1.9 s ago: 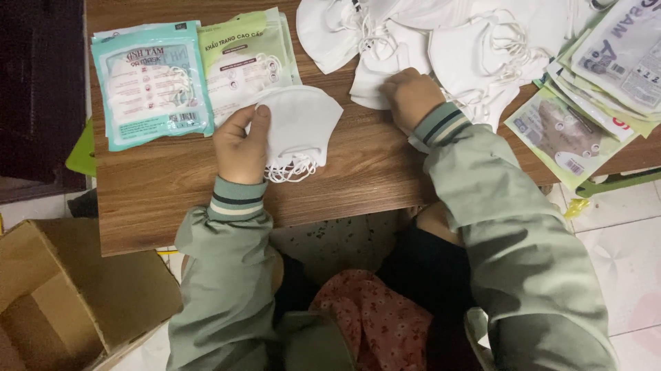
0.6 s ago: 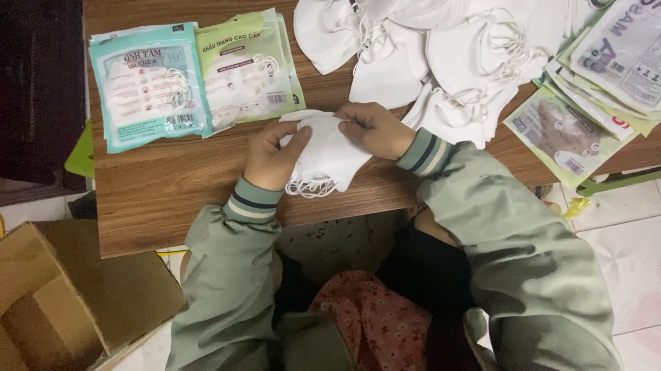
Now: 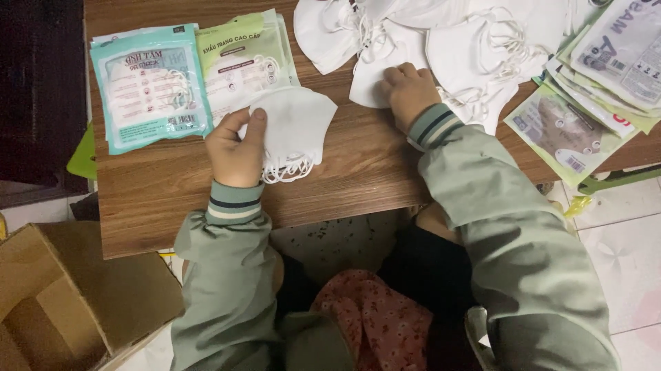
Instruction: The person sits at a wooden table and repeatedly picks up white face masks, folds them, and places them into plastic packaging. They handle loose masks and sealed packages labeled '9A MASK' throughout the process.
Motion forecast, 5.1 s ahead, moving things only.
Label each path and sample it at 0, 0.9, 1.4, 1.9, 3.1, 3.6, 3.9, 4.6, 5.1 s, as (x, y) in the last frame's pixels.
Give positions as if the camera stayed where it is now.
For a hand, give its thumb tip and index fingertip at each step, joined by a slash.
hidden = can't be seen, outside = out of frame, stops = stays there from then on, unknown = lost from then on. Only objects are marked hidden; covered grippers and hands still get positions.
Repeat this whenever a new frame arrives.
stack of white masks: (292, 129) (321, 148) (301, 145) (332, 149) (339, 155) (322, 173) stops
white face mask: (380, 70) (361, 146) (363, 144) hidden hidden hidden hidden hidden hidden
left hand: (260, 113)/(262, 114) (288, 120)/(296, 119) (276, 129)/(270, 121) (300, 123)/(303, 127) (298, 133)/(292, 116) (293, 122)/(306, 133) (288, 127)/(309, 138) (295, 122)/(319, 126) (291, 127)/(321, 128)
right hand: (398, 104)/(384, 91) (351, 121)/(341, 121) (354, 166)/(318, 118) (348, 161)/(337, 138) (342, 134)/(344, 87) (333, 157)/(324, 116) (332, 164)/(323, 124) (333, 163)/(328, 150) (339, 151)/(326, 132)

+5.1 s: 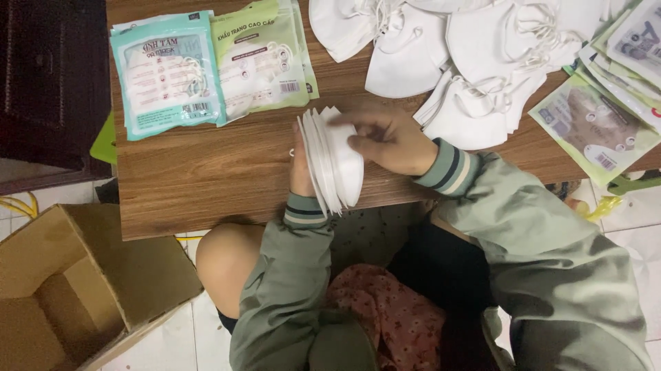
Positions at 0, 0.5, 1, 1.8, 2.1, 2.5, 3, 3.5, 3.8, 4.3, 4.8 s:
left hand: (298, 113)/(331, 116) (299, 110)/(327, 115) (297, 113)/(322, 119) (297, 114)/(315, 122) (295, 115)/(311, 124) (295, 118)/(310, 124) (294, 119)/(310, 124) (295, 115)/(308, 121) (297, 115)/(305, 119) (299, 116)/(310, 120) (297, 120)/(309, 126)
right hand: (347, 139)/(333, 119) (343, 153)/(332, 122) (341, 155)/(333, 135) (340, 151)/(330, 128) (349, 143)/(331, 116) (337, 157)/(328, 130) (336, 159)/(328, 129) (343, 145)/(327, 122) (339, 150)/(327, 126) (337, 144)/(324, 118) (345, 142)/(329, 109)

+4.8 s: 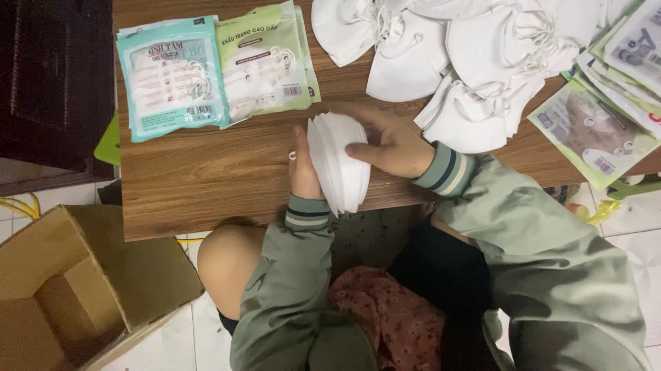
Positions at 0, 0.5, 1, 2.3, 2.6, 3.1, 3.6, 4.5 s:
stack of white masks: (339, 163) (340, 164) (345, 171) (306, 119) (269, 121) (217, 114) (186, 121) (153, 152)
white 9A MASK pouch: (636, 46) (636, 46) (636, 46) (636, 46) (636, 46) outside outside (335, 148)
pile of empty mask pouches: (619, 81) (619, 81) (619, 81) (619, 81) (619, 81) (619, 81) (634, 62) (645, 75)
left hand: (300, 123)/(311, 129) (300, 126)/(316, 130) (332, 141)/(314, 133) (327, 143)/(305, 126) (299, 150)/(290, 133) (259, 145)/(238, 113) (233, 148)/(211, 121) (198, 173)/(180, 161)
right hand: (347, 146)/(331, 113) (342, 146)/(332, 113) (356, 169)/(346, 138) (478, 70)/(478, 50) (630, 91)/(650, 68) (635, 101)/outside outside (280, 152)/(282, 148)

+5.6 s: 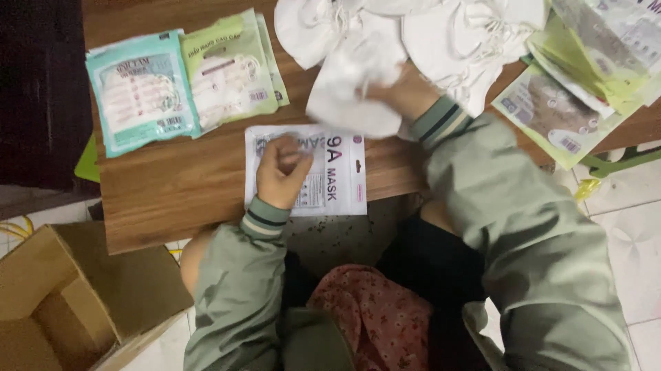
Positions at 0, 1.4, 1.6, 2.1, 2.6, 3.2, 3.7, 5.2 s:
stack of white masks: (356, 93) (340, 161) (333, 162) (328, 166) (325, 169) (291, 180) (301, 160) (236, 133)
white 9A MASK pouch: (307, 171) (272, 186) (264, 191) (263, 192) (268, 188) (300, 196) (308, 166) (256, 124)
left hand: (313, 159)/(295, 141) (300, 173)/(297, 164) (298, 178)/(292, 161) (295, 175)/(290, 163) (300, 175)/(288, 155) (340, 199)/(344, 169) (274, 176)/(240, 152) (235, 165)/(230, 155)
right hand: (358, 99)/(378, 75) (335, 152)/(340, 139) (328, 153)/(338, 136) (327, 160)/(335, 138) (312, 168)/(314, 154) (296, 171)/(294, 160) (343, 149)/(339, 142) (302, 101)/(310, 79)

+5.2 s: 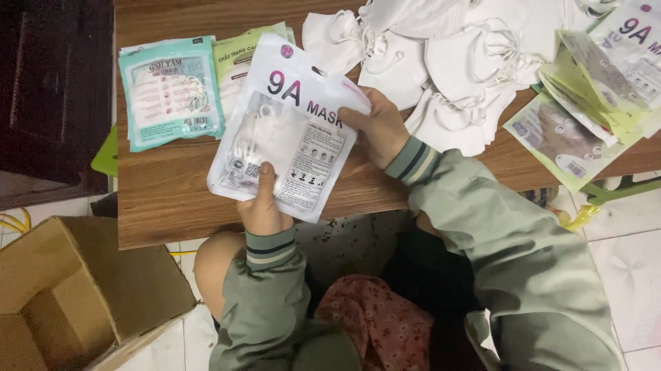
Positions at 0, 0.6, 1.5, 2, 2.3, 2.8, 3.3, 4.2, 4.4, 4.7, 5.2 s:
stack of white masks: (271, 136) (261, 78) (240, 74) stops
white 9A MASK pouch: (289, 129) (281, 68) (255, 70) stops
bunch of white masks: (450, 124) (450, 124) (450, 124) (450, 124) (439, 125) (442, 120) (406, 115) (386, 138) (386, 138) (385, 138) (381, 130)
left hand: (266, 167)/(258, 157) (268, 179)/(230, 171) (267, 180)/(236, 165) (343, 144)/(341, 129) (345, 147)/(347, 140) (334, 148)/(335, 143) (332, 145)/(335, 143) (328, 136)/(329, 130) (329, 131)/(328, 126) (328, 137)/(328, 131) (319, 130)/(315, 120)
right hand: (334, 110)/(340, 91) (290, 89)/(300, 75) (393, 57)/(392, 53) (442, 143)/(439, 126) (434, 144)/(419, 123) (421, 129)/(417, 126) (407, 88)/(419, 103) (371, 141)/(373, 106) (371, 139)/(372, 107) (373, 136)/(372, 113) (362, 114)/(357, 107)

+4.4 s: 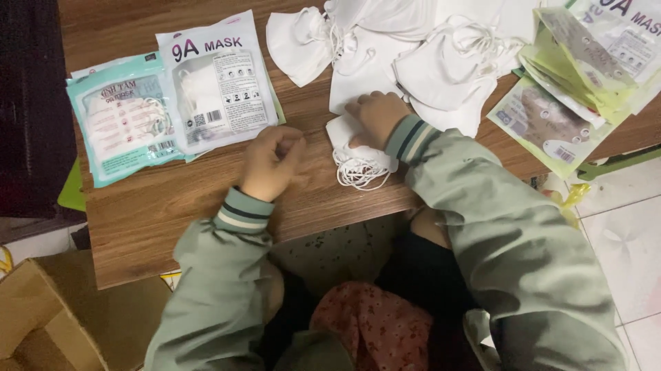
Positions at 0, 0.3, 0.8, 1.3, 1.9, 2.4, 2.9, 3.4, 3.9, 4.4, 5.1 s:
bunch of white masks: (362, 147) (359, 149) (346, 154) (346, 169) (346, 169) (346, 169) (346, 169) (346, 169) (346, 169) (346, 169) (354, 155)
white face mask: hidden hidden (343, 135) (322, 155) (288, 131) (264, 126) (264, 128) (284, 146) (287, 149) (294, 148) (278, 141)
white face mask: hidden hidden hidden hidden (321, 166) (303, 166) (324, 143) (313, 150) (306, 150) (310, 150) (286, 139)
left hand: (302, 142)/(301, 136) (301, 148)/(302, 141) (291, 143)/(286, 131) (297, 140)/(303, 132) (245, 129)/(255, 121) (219, 125)/(225, 115) (236, 130)/(241, 119) (271, 135)/(280, 125) (274, 136)/(284, 129) (286, 148)/(295, 138) (268, 140)/(273, 131)
right hand: (350, 142)/(347, 108) (351, 138)/(347, 114) (335, 120)/(329, 113) (315, 129)/(311, 126) (330, 132)/(329, 114) (306, 164)/(306, 138) (331, 130)/(327, 126) (317, 137)/(316, 137) (311, 142)/(311, 119) (317, 130)/(314, 126) (352, 143)/(348, 107)

